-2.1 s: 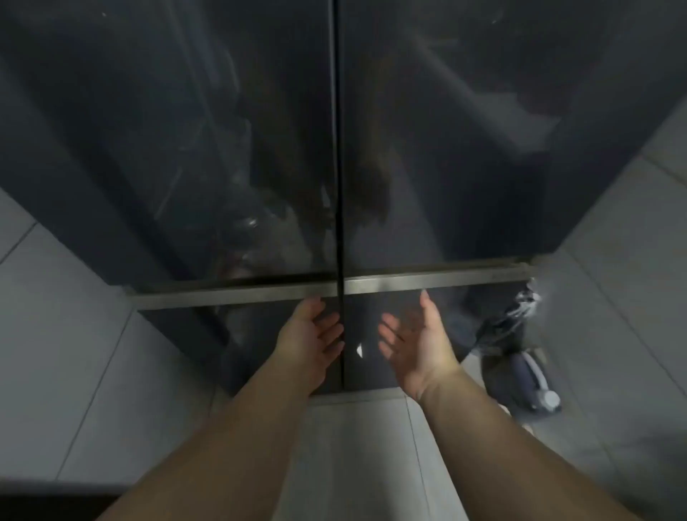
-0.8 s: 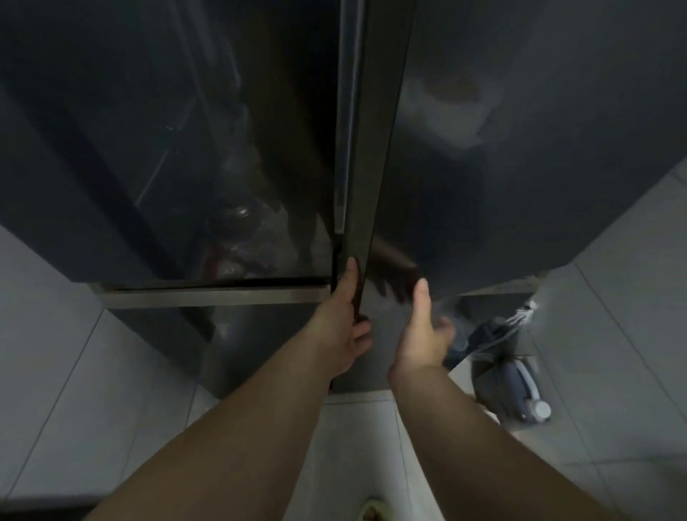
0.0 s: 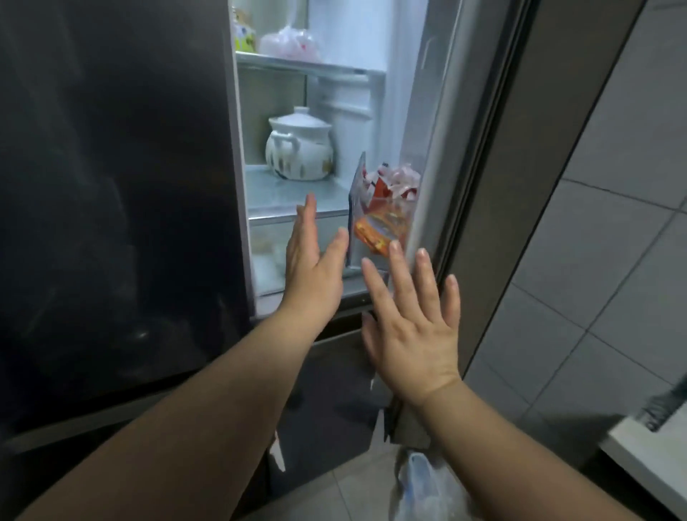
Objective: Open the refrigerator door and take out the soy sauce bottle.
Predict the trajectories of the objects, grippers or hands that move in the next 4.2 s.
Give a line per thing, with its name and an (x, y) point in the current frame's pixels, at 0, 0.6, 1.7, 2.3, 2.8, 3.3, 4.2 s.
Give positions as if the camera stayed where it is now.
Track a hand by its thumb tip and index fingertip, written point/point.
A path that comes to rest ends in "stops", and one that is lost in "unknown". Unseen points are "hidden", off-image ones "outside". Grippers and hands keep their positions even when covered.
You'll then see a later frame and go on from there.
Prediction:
right-hinged dark refrigerator door: (494, 183) (588, 143) (628, 127) (628, 127) hidden hidden hidden
left-hinged dark refrigerator door: (118, 204) (118, 204) (118, 204) (118, 204) outside outside outside
left hand: (343, 229)/(314, 187) (518, 225)/(528, 185) (437, 201)/(430, 153) (253, 153)/(255, 105) (237, 160)/(220, 136) (233, 163)/(218, 136) (241, 177)/(214, 146)
right hand: (378, 309)/(376, 255) (521, 253)/(545, 203) (477, 206)/(497, 144) (247, 189)/(257, 141) (213, 211)/(222, 159) (216, 215)/(221, 170) (240, 194)/(241, 155)

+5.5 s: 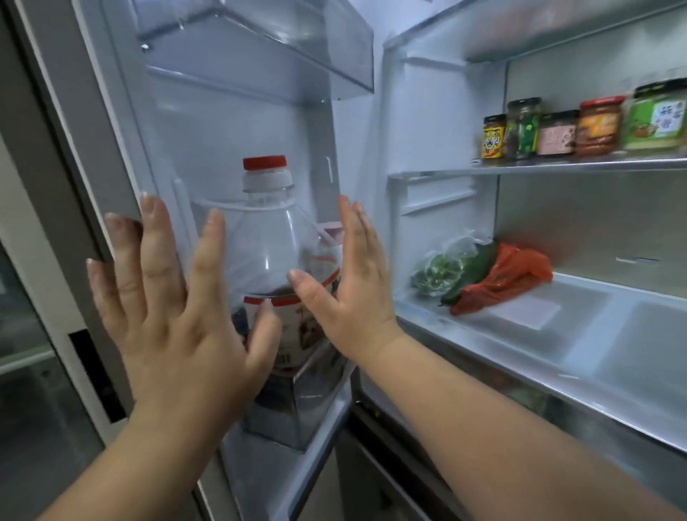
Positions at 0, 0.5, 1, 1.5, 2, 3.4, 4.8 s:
left-hinged dark refrigerator door: (215, 247) (221, 220) stops
soy sauce bottle with red cap: (281, 295) (281, 295) (270, 293) (270, 292) (268, 295) (301, 214) outside
left hand: (258, 297)/(199, 208) (314, 290)/(194, 198) (293, 260)/(220, 202) (291, 264)/(223, 196) (281, 264)/(223, 202) (281, 212)/(178, 109) outside/(646, 350)
right hand: (294, 263)/(343, 193) (225, 246)/(272, 174) (223, 223)/(258, 187) (213, 212)/(235, 194) (210, 209)/(239, 157) (147, 141)/outside outside

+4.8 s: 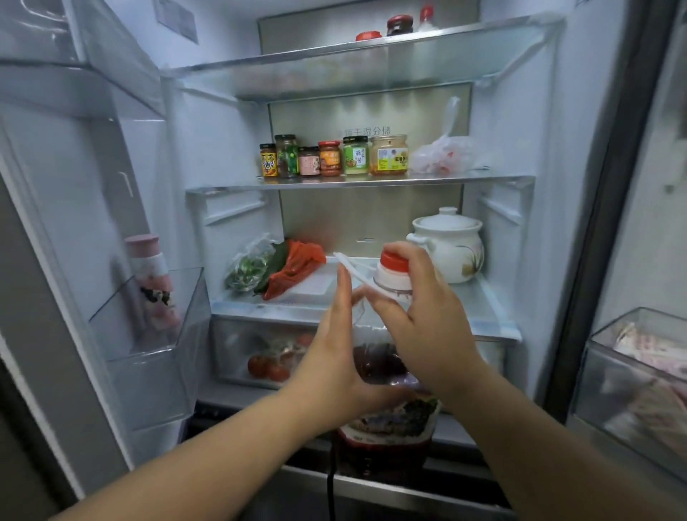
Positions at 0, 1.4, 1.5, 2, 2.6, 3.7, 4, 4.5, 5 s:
left-hinged dark refrigerator door: (81, 258) (141, 242) (151, 242) (216, 235) stops
soy sauce bottle with red cap: (389, 371) (381, 382) (388, 381) (433, 382) (444, 374) (481, 458) (487, 510) outside outside
left hand: (420, 388)/(337, 258) (266, 335)/(285, 269) (285, 325)/(303, 264) (335, 313)/(356, 261) (353, 306)/(372, 257) (520, 493)/(442, 283) outside/(587, 380) (507, 488)/(611, 453) outside/(605, 484)
right hand: (368, 291)/(381, 251) (378, 322)/(369, 275) (381, 324)/(375, 278) (423, 323)/(422, 281) (431, 320)/(431, 281) (497, 384)/(532, 330) (490, 434)/(541, 364) (517, 499)/(569, 418) (498, 516)/(570, 433)

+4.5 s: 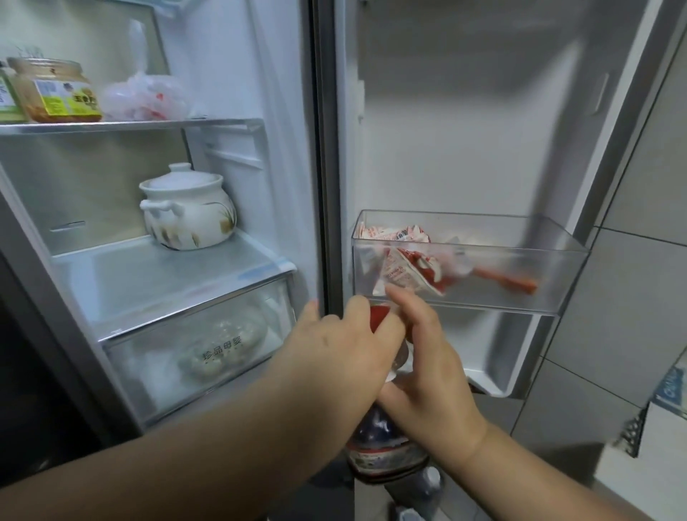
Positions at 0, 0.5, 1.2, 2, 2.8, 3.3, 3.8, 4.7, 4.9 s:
right-hinged dark refrigerator door: (478, 172) (478, 172) (478, 172) (478, 172) (492, 161) (522, 202) (465, 263) (264, 328) (267, 332)
soy sauce bottle with red cap: (384, 408) (384, 429) (404, 434) (466, 438) (631, 419) outside outside outside outside
left hand: (358, 363)/(401, 295) (385, 399)/(403, 317) (401, 379)/(407, 311) (482, 336)/(480, 279) (611, 319)/(596, 259) (570, 465)/(523, 372) outside outside outside
right hand: (366, 365)/(383, 284) (367, 383)/(388, 293) (393, 380)/(367, 274) (509, 300)/(510, 215) (551, 306)/(548, 267) (545, 347)/(556, 261) (437, 421)/(489, 299) (283, 450)/(258, 486) (257, 441)/(230, 474)

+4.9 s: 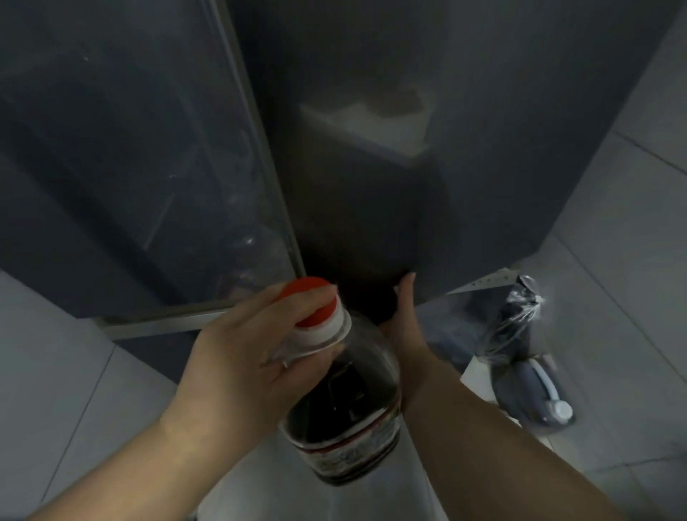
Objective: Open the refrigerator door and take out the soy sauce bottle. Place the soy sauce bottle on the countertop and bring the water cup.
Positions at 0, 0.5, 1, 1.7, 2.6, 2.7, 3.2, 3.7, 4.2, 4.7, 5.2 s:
right-hinged dark refrigerator door: (451, 145) (430, 163) (415, 160) (423, 161) (423, 161) (423, 161) hidden hidden hidden hidden hidden
soy sauce bottle with red cap: (341, 389) (325, 370) (317, 338) (340, 344) hidden hidden hidden hidden hidden hidden hidden
left hand: (343, 351)/(333, 287) (325, 320)/(308, 278) (320, 296)/(308, 256) (349, 304)/(349, 264) unknown
right hand: (400, 266)/(365, 289) (377, 251)/(351, 275) (362, 235)/(346, 262) (374, 270)/(343, 290) unknown

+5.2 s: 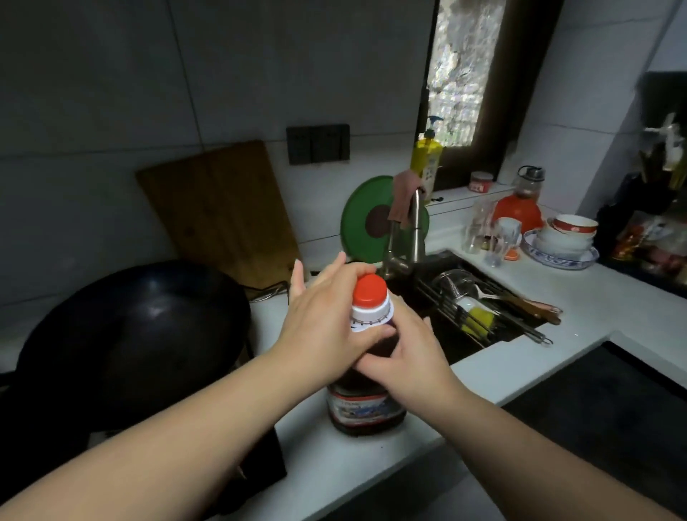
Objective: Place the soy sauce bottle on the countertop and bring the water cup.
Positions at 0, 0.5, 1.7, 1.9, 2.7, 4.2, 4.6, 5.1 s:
soy sauce bottle with red cap: (366, 371) (333, 359) (320, 335) stops
clear glass cup with handle: (497, 246) (497, 246) (497, 246) (497, 246) (497, 246) (444, 310) (369, 382) (330, 405)
left hand: (397, 324)/(375, 265) (350, 311)/(327, 276) (430, 269)/(428, 227) (494, 251)/(499, 219) (514, 238)/(496, 232) (447, 319)/(433, 320) (363, 396)/(348, 404) (310, 423)/(302, 429)
right hand: (345, 353)/(357, 285) (319, 342)/(316, 289) (428, 272)/(434, 229) (488, 261)/(496, 226) (515, 257)/(522, 228) (445, 335)/(448, 287) (378, 415)/(370, 351) (331, 447)/(341, 377)

